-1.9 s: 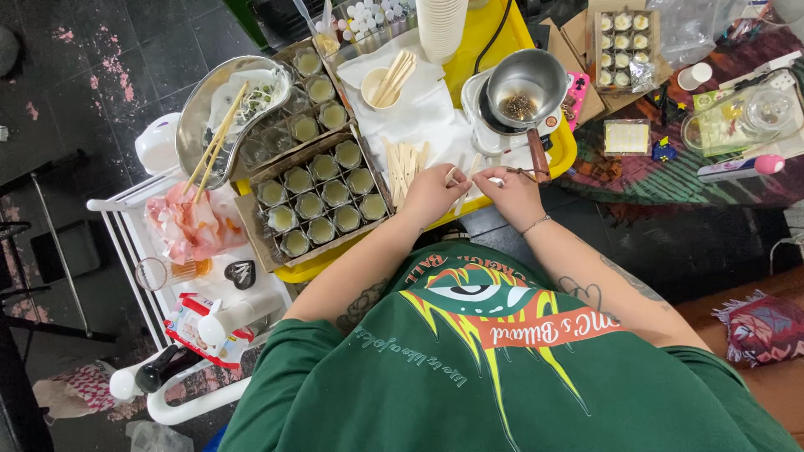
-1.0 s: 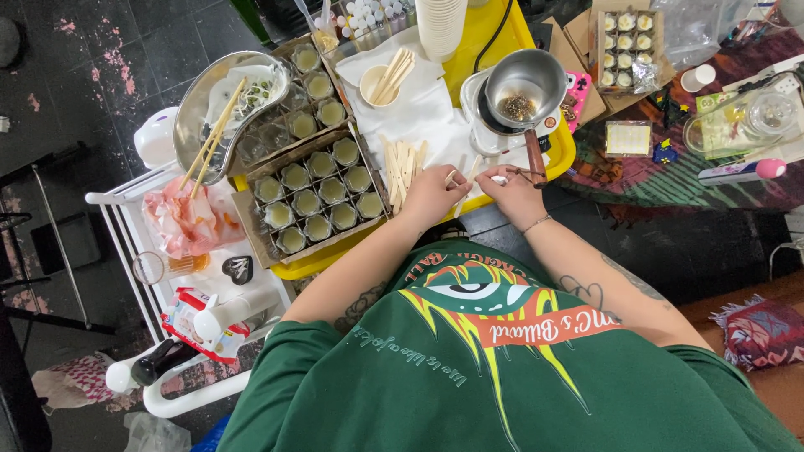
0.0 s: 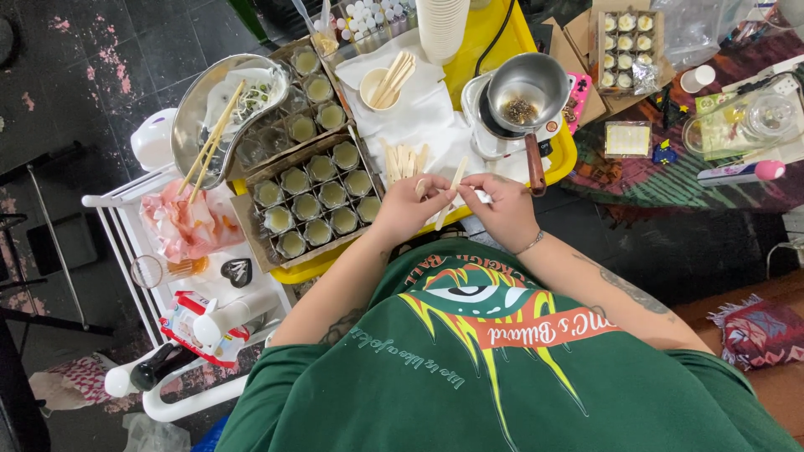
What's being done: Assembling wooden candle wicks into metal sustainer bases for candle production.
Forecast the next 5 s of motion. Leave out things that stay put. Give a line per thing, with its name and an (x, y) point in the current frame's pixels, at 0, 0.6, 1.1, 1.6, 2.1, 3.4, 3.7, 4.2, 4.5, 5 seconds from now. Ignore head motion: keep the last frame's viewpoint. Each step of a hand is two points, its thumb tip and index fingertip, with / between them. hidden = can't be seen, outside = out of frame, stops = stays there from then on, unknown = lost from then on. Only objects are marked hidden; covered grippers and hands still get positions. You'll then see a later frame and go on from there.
white wet wipe: (482, 196) (484, 212) (484, 199) (475, 197) (505, 182) (472, 187) (479, 170) (471, 191) (463, 192) (442, 198)
flat wooden stick: (451, 192) (443, 204) (442, 201) (439, 203) (435, 192) (441, 205) (421, 204) hidden hidden hidden
flat wooden stick: hidden hidden hidden hidden hidden hidden hidden (387, 165) (393, 191) (418, 175)
left hand: (452, 195)/(452, 193) (446, 209)/(445, 204) (444, 204)/(445, 205) (442, 204)/(436, 213) (433, 193)/(441, 198) (443, 204)/(442, 207) (422, 188)/(413, 186) (401, 163)/(399, 164) (394, 163)/(407, 162) (422, 176)/(423, 167)
right hand: (462, 191)/(465, 185) (457, 195)/(459, 194) (462, 193)/(460, 189) (458, 196)/(456, 190) (491, 180)/(498, 182) (450, 193)/(450, 193) (463, 168)/(457, 168) (465, 177)/(462, 178) (461, 174)/(461, 177) (442, 184)/(428, 181)

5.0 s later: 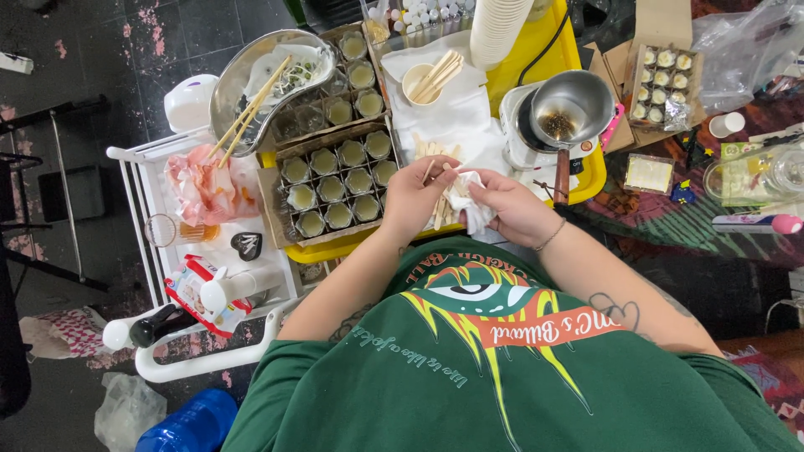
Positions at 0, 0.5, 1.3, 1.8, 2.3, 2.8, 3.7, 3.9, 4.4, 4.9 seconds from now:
white wet wipe: (470, 198) (488, 189) (477, 190) (487, 223) (486, 219) (497, 232) (508, 192) (502, 200) (485, 203) (472, 211)
flat wooden stick: (450, 172) (458, 166) (459, 171) (466, 191) (459, 190) (471, 209) (445, 181) hidden hidden hidden
flat wooden stick: hidden hidden hidden hidden hidden hidden hidden hidden (432, 158) (454, 180)
left hand: (454, 174)/(456, 165) (461, 174)/(462, 151) (462, 182)/(461, 149) (444, 149)/(451, 145) (445, 158)/(450, 153) (452, 170)/(445, 171) (447, 153)/(433, 155) (436, 146)/(421, 146) (431, 139)/(447, 141) (453, 178)/(452, 163)
right hand: (473, 185)/(458, 180) (487, 158)/(471, 167) (516, 154)/(464, 171) (485, 188)/(467, 197) (467, 217)/(465, 220) (484, 214)/(479, 235) (511, 168)/(494, 174) (499, 191)/(488, 177) (482, 194)/(487, 184) (467, 171)/(449, 181)

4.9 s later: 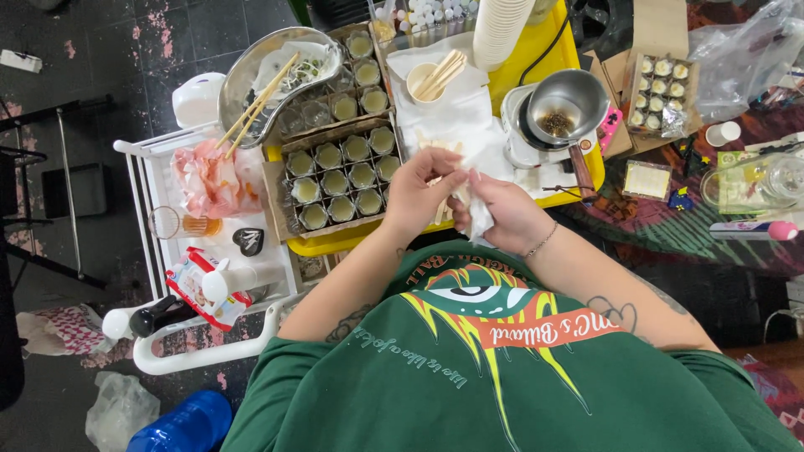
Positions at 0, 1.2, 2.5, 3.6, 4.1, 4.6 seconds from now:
white wet wipe: (477, 211) (469, 212) (520, 187) (483, 209) (495, 221) (500, 222)
flat wooden stick: (460, 180) (458, 189) (492, 210) (470, 191) hidden hidden
bunch of wooden sticks: (438, 75) (438, 75) (438, 75) (438, 75) (438, 75) (460, 67)
left hand: (459, 177)/(459, 163) (444, 149)/(444, 152) (487, 234)/(487, 222) (465, 180)/(466, 179) (436, 151)/(430, 141) (467, 102)/(444, 59)
right hand: (474, 170)/(455, 181) (487, 169)/(447, 182) (541, 142)/(534, 118) (511, 158)/(450, 173) (489, 213)/(480, 183) (497, 214)/(490, 191)

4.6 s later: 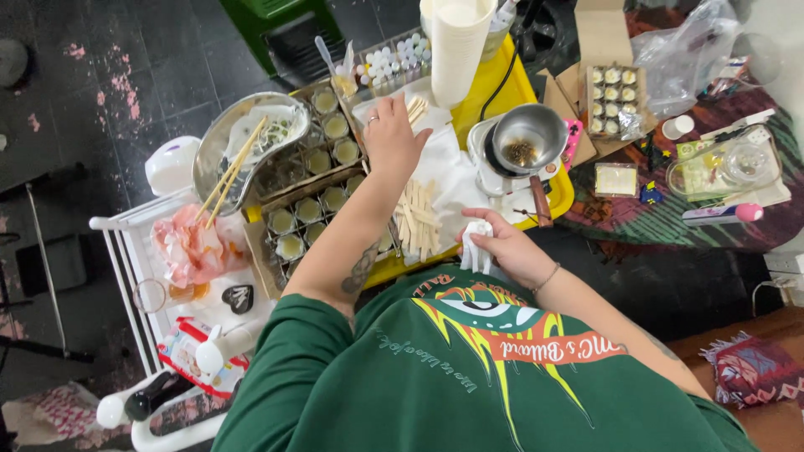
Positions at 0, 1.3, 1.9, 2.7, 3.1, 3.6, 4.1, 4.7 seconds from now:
white wet wipe: (476, 244) (462, 228) (472, 194) (463, 213) (467, 213) (480, 212) (488, 213) (451, 238)
bunch of wooden sticks: (413, 110) (384, 208) (405, 217) (396, 226) (426, 229) (417, 239) (415, 240) (389, 217)
flat wooden stick: hidden hidden (439, 213) (435, 187) (456, 223) (455, 231) (496, 194) (437, 217)
left hand: (428, 133)/(400, 95) (400, 192)/(404, 189) (424, 211)/(431, 203) (425, 220)/(427, 223) (454, 236)/(454, 237) (444, 241)/(446, 248) (444, 237)/(445, 239) (420, 202)/(418, 201)
right hand: (472, 236)/(462, 214) (446, 223)/(435, 210) (448, 190)/(449, 191) (456, 189)/(451, 165) (490, 169)/(465, 172) (536, 167)/(483, 174) (537, 156)/(484, 171) (467, 199)/(426, 227)

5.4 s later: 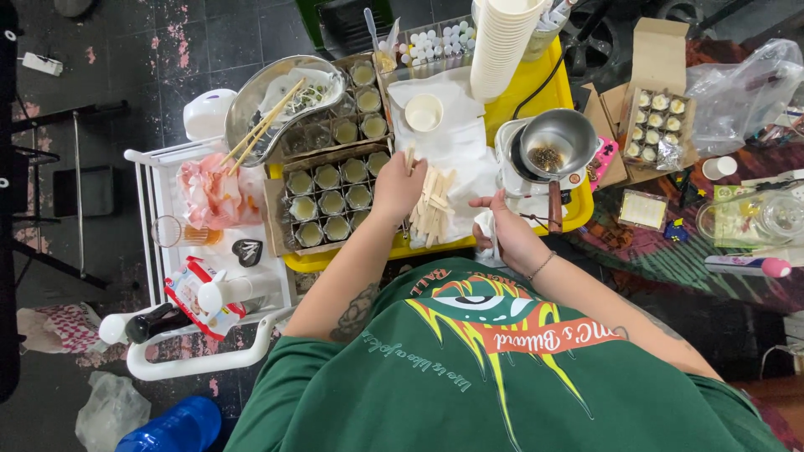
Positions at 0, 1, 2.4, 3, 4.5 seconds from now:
white wet wipe: (486, 235) (485, 199) (512, 183) (497, 194) (492, 208)
bunch of wooden sticks: (410, 164) (445, 190) (455, 195) (432, 190) (429, 177)
left hand: (424, 163)/(414, 168) (460, 198)/(458, 195) (474, 208)/(472, 209) (454, 203)/(447, 200) (441, 185)/(440, 189)
right hand: (501, 190)/(470, 206) (495, 173)/(480, 170) (572, 139)/(519, 158) (554, 150)/(487, 149) (485, 198)/(488, 184)

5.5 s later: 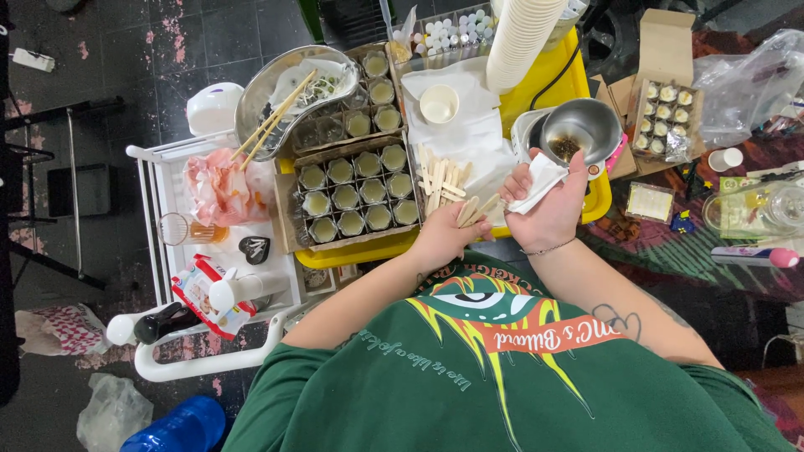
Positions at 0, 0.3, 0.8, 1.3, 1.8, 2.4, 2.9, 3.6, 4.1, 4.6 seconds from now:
white wet wipe: (536, 183) (513, 196) (486, 203) (481, 216) (495, 219) (497, 214) (508, 185) (538, 177) (507, 175) (502, 167)
bunch of wooden sticks: (469, 213) (460, 195) (455, 169) (434, 140) (431, 150) (429, 162) (456, 186) (455, 205) (457, 193) (452, 197)
flat wooden stick: (492, 202) (517, 179) (480, 185) (466, 181) (452, 195) hidden hidden hidden hidden hidden
flat wooden stick: hidden hidden hidden hidden hidden hidden hidden (490, 207) (484, 195) (505, 185)
left hand: (489, 223)/(486, 224) (486, 212)/(471, 209) (477, 177)/(477, 177) (458, 151)/(458, 154) (449, 161)/(441, 164) (440, 166)/(444, 164) (481, 195)/(463, 198) (474, 216)/(476, 221) (479, 203)/(479, 209) (472, 211)/(473, 219)
right hand: (580, 151)/(534, 154) (559, 160)/(508, 166) (520, 161)/(460, 174) (496, 174)/(455, 189) (516, 180)/(474, 195) (496, 198)/(482, 187) (527, 151)/(509, 147) (569, 135)/(537, 164) (536, 151)/(500, 154) (520, 152)/(521, 125)

